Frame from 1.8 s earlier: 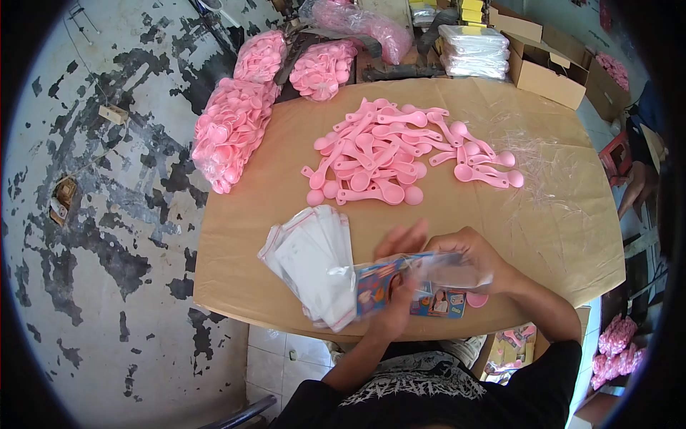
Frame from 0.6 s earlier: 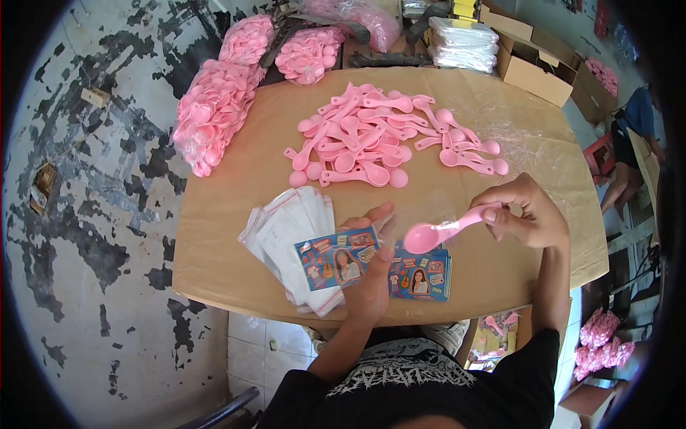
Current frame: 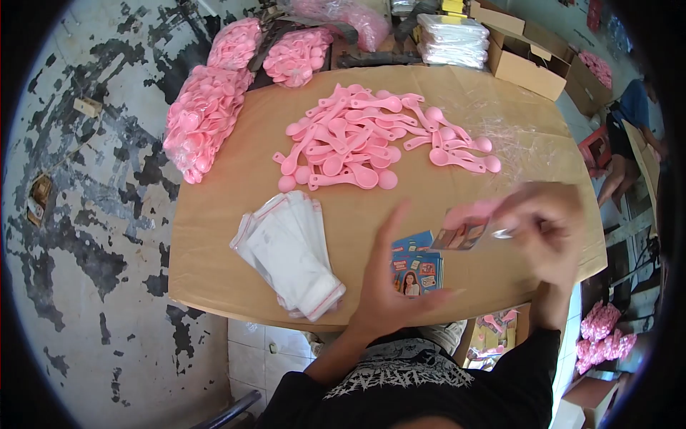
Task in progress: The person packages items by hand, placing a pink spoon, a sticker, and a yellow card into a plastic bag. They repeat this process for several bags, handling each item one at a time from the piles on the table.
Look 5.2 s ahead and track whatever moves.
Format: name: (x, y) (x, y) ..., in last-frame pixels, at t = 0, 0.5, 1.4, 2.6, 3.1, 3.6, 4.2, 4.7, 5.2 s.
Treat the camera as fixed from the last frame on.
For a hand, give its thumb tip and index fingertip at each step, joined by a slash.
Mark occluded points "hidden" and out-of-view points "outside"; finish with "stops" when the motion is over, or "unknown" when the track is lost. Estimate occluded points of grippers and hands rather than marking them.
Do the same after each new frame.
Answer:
pink plastic spoon: (474, 212) (435, 254) (436, 261) (412, 239) (408, 237) (417, 243) (438, 250) hidden hidden
blue sticker with yellow back: (461, 232) (438, 283) (430, 296) (414, 275) (421, 271) (424, 280) (452, 284) hidden hidden
clear plastic bag: (472, 227) (436, 262) (433, 276) (414, 257) (418, 257) (425, 275) (453, 276) hidden hidden
left hand: (440, 272)/(407, 210) (420, 252)/(424, 229) (419, 249)/(420, 221) (389, 228)/(391, 203) (394, 239)/(402, 220) (397, 251)/(406, 247) (407, 288)/(391, 255) (295, 302)/(285, 283) (297, 304)/(291, 287)
right hand: (501, 221)/(498, 219) (445, 226)/(439, 216) (435, 230)/(437, 218) (418, 246)/(407, 231) (432, 231)/(421, 219) (453, 244)/(444, 250) (463, 268)/(453, 242) (317, 264)/(331, 257) (327, 228)/(329, 227)

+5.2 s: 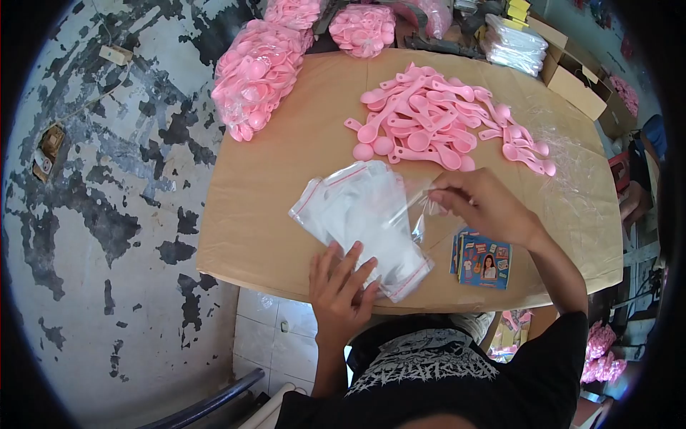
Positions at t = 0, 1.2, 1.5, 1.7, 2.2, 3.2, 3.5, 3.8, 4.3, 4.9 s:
pink plastic spoon: (521, 156) (521, 156) (521, 156) (521, 156) (521, 156) (521, 156) (517, 157) (520, 153) (514, 229) (542, 227)
blue sticker with yellow back: (485, 263) (503, 215) (503, 212) (498, 215) (488, 228) (470, 259) (437, 248) (440, 244) (440, 244) (478, 229)
clear plastic bag: (405, 231) (454, 216) (448, 219) (453, 212) (482, 220) (500, 256) (470, 241) (472, 238) (472, 238) (507, 225)
left hand: (375, 283)/(374, 264) (460, 218)/(458, 195) (450, 208)/(451, 189) (460, 209)/(461, 189) (487, 214)/(486, 199) (523, 260)/(515, 217) (492, 248)/(477, 211) (490, 245)/(476, 203) (481, 249)/(469, 207) (485, 258)/(480, 201)
right hand: (437, 203)/(434, 201) (520, 217)/(512, 211) (520, 213)/(512, 208) (515, 217)/(507, 212) (509, 234)/(499, 225) (496, 254)/(489, 248) (528, 163)/(529, 153) (529, 163)/(528, 153) (538, 234)/(527, 227) (568, 217)/(566, 214)

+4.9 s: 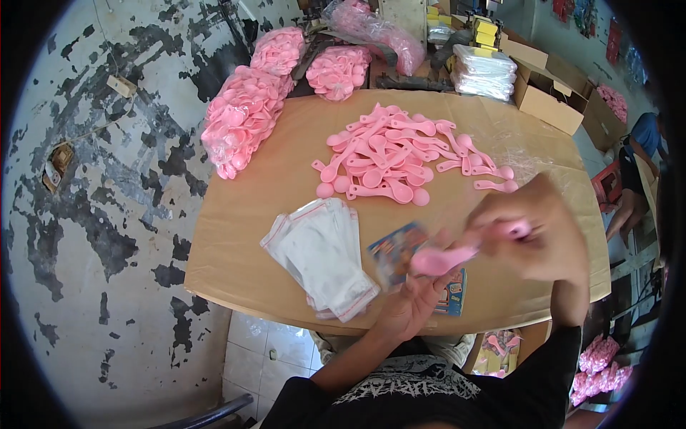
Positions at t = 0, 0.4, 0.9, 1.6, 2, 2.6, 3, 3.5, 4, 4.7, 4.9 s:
pink plastic spoon: (466, 249) (456, 255) (446, 261) (454, 274) (444, 271) (446, 245) (442, 246) (456, 240) (458, 245) hidden hidden
blue sticker with yellow back: (398, 254) (418, 271) (439, 289) (444, 296) (435, 292) (434, 274) (432, 275) (452, 270) (454, 277) (489, 297) hidden
clear plastic bag: (423, 249) (464, 258) (438, 270) (447, 278) (436, 267) (436, 251) (433, 258) (450, 266) (454, 272) (488, 288) hidden
left hand: (407, 280)/(417, 230) (458, 286)/(422, 225) (423, 252)/(429, 232) (436, 250)/(435, 229) (413, 237)/(429, 226) (415, 229)/(423, 211) (416, 233)/(431, 223) (423, 251)/(432, 239) (422, 254)/(435, 253) (393, 312)/(384, 283) (316, 307)/(310, 293)
right hand: (478, 237)/(474, 234) (482, 227)/(486, 228) (450, 230)/(441, 217) (452, 238)/(459, 227) (540, 191)/(534, 186) (444, 252)/(438, 245) (446, 249)/(436, 240) (473, 241)/(463, 239) (478, 246)/(471, 249) (501, 290)/(491, 267) (478, 279)/(477, 264)

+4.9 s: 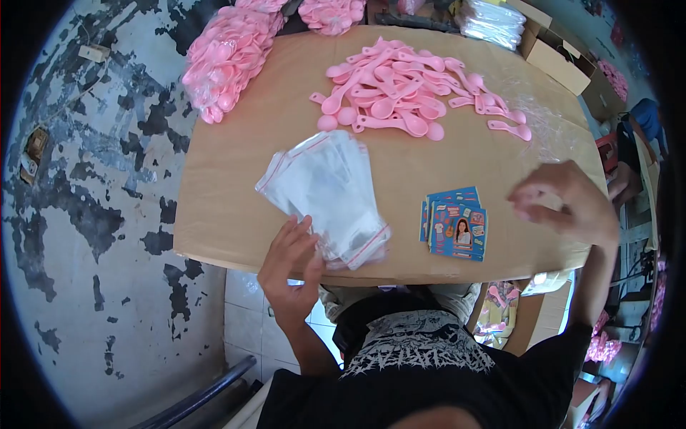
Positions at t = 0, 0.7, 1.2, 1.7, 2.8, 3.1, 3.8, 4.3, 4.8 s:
pink plastic spoon: (510, 129) (510, 129) (510, 129) (510, 129) (510, 129) (510, 129) (510, 129) (497, 122) (535, 117)
blue sticker with yellow back: (459, 232) (459, 232) (459, 234) (469, 186) (465, 226) (457, 212) (431, 237) (408, 212) (394, 203)
clear plastic bag: hidden (374, 211) (408, 209) (404, 196) (457, 209) (460, 205) (483, 228) (469, 207) (444, 190)
left hand: (329, 257)/(323, 240) (337, 253)/(332, 233) (402, 213)/(409, 191) (420, 203)/(413, 185) (471, 210)/(472, 173) (461, 194)/(466, 167) (496, 231)/(482, 191) (466, 217)/(447, 174) (437, 200)/(414, 162)
right hand: (517, 220)/(513, 203) (380, 178)/(386, 182) (463, 217)/(456, 201) (483, 196)/(476, 188) (490, 228)/(473, 214) (488, 213)/(472, 209) (485, 217)/(479, 216) (504, 125)/(503, 116) (555, 110)/(554, 111)

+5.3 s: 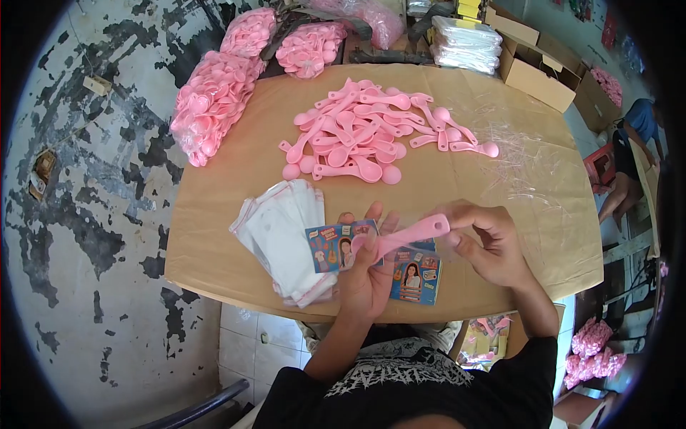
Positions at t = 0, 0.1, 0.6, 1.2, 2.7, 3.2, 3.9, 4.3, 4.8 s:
pink plastic spoon: (402, 236) (397, 231) (394, 232) (404, 237) (358, 249) (416, 242) (419, 250) (412, 266) (395, 267)
blue sticker with yellow back: (342, 246) (341, 243) (331, 252) (335, 274) (342, 250) (378, 262) (433, 278) (409, 303) (397, 314)
clear plastic bag: (377, 241) (376, 237) (368, 241) (378, 257) (373, 245) (417, 248) (427, 257) (418, 273) (410, 283)
left hand: (365, 243)/(346, 214) (362, 239)/(343, 213) (365, 244)/(338, 218) (382, 248)/(352, 238) (364, 250)/(353, 215) (430, 272)/(415, 232) (406, 231)/(411, 205) (404, 252)/(409, 223) (397, 270)/(410, 240)
right hand: (455, 231)/(450, 218) (451, 231)/(446, 209) (443, 228)/(439, 215) (440, 245)/(430, 238) (419, 250)/(405, 243) (429, 209)/(431, 197) (430, 206)/(429, 191) (430, 233)/(426, 217) (431, 247)/(436, 235)

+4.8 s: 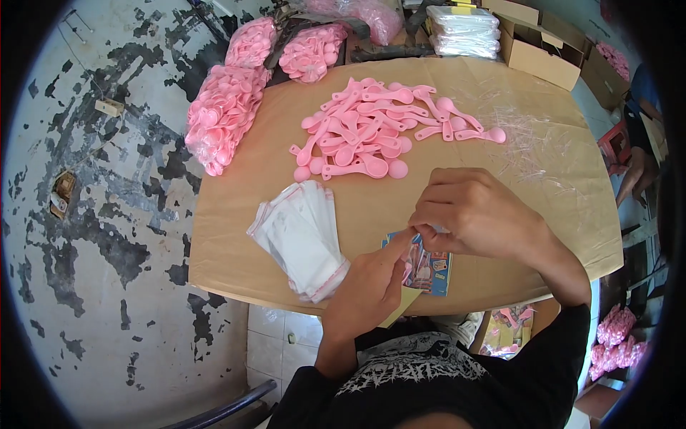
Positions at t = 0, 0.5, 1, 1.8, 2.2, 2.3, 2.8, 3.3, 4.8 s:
pink plastic spoon: (397, 259) (381, 260) (384, 245) (409, 222) (415, 224) (415, 225) (420, 233) hidden hidden
blue sticker with yellow back: (401, 305) (392, 295) (402, 274) (425, 255) (423, 262) (422, 262) (436, 265) hidden hidden
clear plastic bag: (413, 273) (387, 270) (389, 242) (423, 229) (423, 253) (423, 254) (436, 256) hidden hidden
clear plastic bag: hidden hidden hidden hidden hidden hidden hidden (262, 259) (334, 240)
left hand: (401, 261)/(412, 232) (365, 239)/(377, 212) (363, 224)/(385, 207) (395, 217)/(409, 202) (401, 225)/(416, 224) (400, 227)/(415, 227) (428, 260)/(415, 248) (313, 425)/(289, 423) (334, 233)/(337, 211)
right hand: (430, 237)/(435, 225) (511, 144)/(517, 143) (536, 130)/(525, 116) (445, 216)/(428, 204) (461, 232)/(448, 234) (462, 232)/(448, 236) (471, 239)/(457, 221) (441, 264)/(436, 248) (432, 243)/(432, 237)

